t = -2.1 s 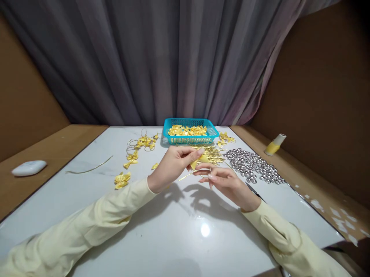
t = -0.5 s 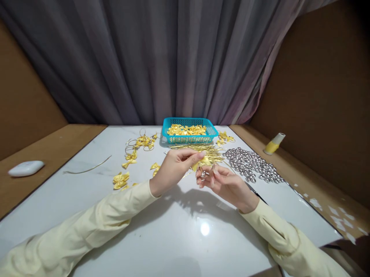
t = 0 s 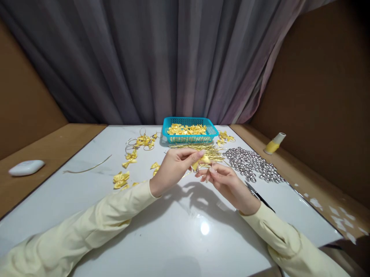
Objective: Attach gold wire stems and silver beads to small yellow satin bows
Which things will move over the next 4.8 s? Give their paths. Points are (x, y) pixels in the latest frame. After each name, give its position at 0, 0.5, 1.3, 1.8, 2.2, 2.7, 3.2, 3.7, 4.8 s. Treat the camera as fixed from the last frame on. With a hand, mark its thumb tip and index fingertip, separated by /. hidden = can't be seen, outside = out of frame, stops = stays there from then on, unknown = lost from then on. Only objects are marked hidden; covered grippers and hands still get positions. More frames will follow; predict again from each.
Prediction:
small yellow satin bow: (200, 161) (199, 160) (192, 166) (187, 179) (187, 182) (187, 182) (186, 181) (186, 182) (188, 185)
silver bead: (208, 172) hidden hidden (191, 187) (195, 193) (194, 194) (186, 191) (186, 191) (190, 194)
gold wire stem: (188, 172) (187, 174) (191, 173) (193, 173) (192, 173) (192, 172) (191, 172) (199, 178) (202, 187)
left hand: (206, 154)/(200, 166) (204, 153)/(200, 166) (198, 158)/(197, 167) (191, 172)/(192, 184) (192, 175)/(191, 186) (190, 175)/(191, 185) (191, 174)/(190, 185) (190, 174)/(190, 187) (193, 177)/(193, 187)
right hand: (211, 170)/(211, 181) (211, 172)/(204, 178) (204, 176)/(201, 184) (193, 185)/(192, 192) (197, 186)/(197, 193) (197, 187)/(196, 193) (200, 189)/(200, 196) (208, 190)/(215, 196) (212, 199)/(213, 206)

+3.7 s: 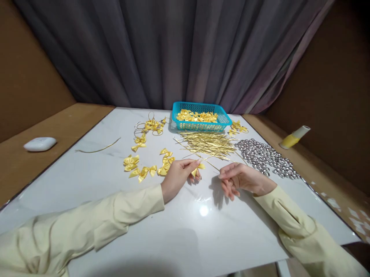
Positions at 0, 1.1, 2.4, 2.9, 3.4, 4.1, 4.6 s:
small yellow satin bow: (197, 168) (199, 172) (202, 174) (203, 173) (204, 172) (201, 170) (201, 170)
gold wire stem: (212, 165) (214, 175) hidden hidden hidden (203, 163) (204, 162)
left hand: (202, 160)/(201, 174) (205, 165)/(204, 175) (205, 168)/(206, 175) (204, 167)/(204, 176) (203, 167)/(201, 178) (202, 164)/(199, 177) (202, 164)/(198, 177)
right hand: (221, 179)/(228, 185) (225, 188)/(224, 194) (204, 186)/(202, 173) (205, 186)/(208, 182) (205, 183)/(207, 183) (204, 180)/(205, 181) (205, 176)/(207, 184)

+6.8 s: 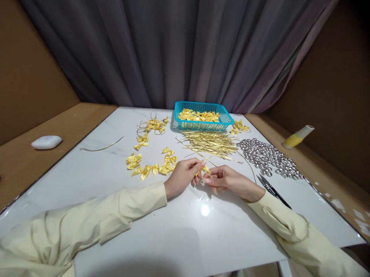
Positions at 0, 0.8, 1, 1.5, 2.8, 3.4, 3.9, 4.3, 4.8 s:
right hand: (204, 181)/(209, 188) (201, 182)/(204, 186) (205, 176)/(211, 191) (208, 175)/(213, 185) (206, 173)/(205, 183) (203, 176)/(211, 186) (204, 172)/(213, 182) (209, 172)/(216, 185) (215, 172)/(224, 181)

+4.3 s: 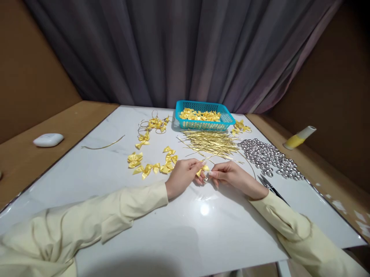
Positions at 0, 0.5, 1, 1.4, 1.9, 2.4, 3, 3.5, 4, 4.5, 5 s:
gold wire stem: (206, 160) (210, 162) (209, 169) hidden hidden hidden hidden hidden hidden hidden hidden
left hand: (207, 163)/(205, 173) (205, 161)/(203, 169) (205, 161)/(203, 171) (207, 164)/(205, 173) (208, 165)/(205, 174) (208, 168)/(206, 177) (209, 169)/(204, 177) (208, 169)/(206, 176) (209, 166)/(207, 176) (213, 171)/(206, 173) (212, 168)/(205, 174)
right hand: (209, 172)/(217, 185) (215, 171)/(224, 181) (214, 173)/(213, 174) (210, 179)/(207, 175) (214, 182)/(216, 175) (207, 172)/(204, 177) (211, 182)/(219, 190) (206, 181)/(210, 189) (205, 182)/(203, 187) (204, 182)/(207, 185) (210, 173)/(217, 185)

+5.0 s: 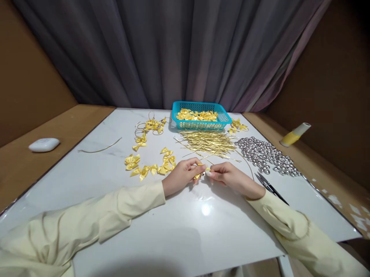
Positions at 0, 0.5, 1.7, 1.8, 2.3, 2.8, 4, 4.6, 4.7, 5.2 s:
small yellow satin bow: (202, 171) (203, 171) (205, 174) (205, 174) (206, 167) (205, 170) (200, 167) (200, 186) (202, 188) (203, 179)
left hand: (209, 167)/(202, 173) (208, 167)/(201, 174) (207, 169)/(204, 178) (208, 169)/(205, 179) (205, 165)/(204, 169) (204, 168)/(202, 172) (205, 166)/(208, 166) (207, 181)/(213, 166) (206, 185)/(213, 167) (203, 177)/(212, 169)
right hand: (207, 173)/(215, 184) (205, 174)/(213, 184) (208, 182)/(213, 182) (208, 179)/(212, 181) (211, 171)/(215, 177) (209, 172)/(207, 174) (207, 175)/(202, 172) (205, 176)/(203, 172) (204, 177)/(204, 174) (207, 195)/(204, 176)

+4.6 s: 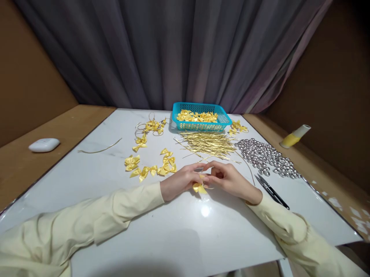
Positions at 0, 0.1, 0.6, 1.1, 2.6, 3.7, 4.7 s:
small yellow satin bow: (199, 188) (202, 190) (203, 180) (208, 179) (209, 163) (209, 161) (203, 175)
silver bead: hidden hidden hidden (208, 179) (204, 166) (205, 163) (205, 176)
left hand: (207, 182)/(213, 167) (206, 186)/(212, 168) (203, 178)/(212, 170) (211, 169)/(210, 179) (208, 160)/(205, 169) (208, 158)/(208, 164) (213, 168)/(211, 173)
right hand: (204, 178)/(202, 173) (204, 179)/(204, 176) (206, 197)/(204, 177) (210, 173)/(212, 178) (211, 180)/(220, 191) (208, 174)/(210, 175) (211, 172)/(214, 181)

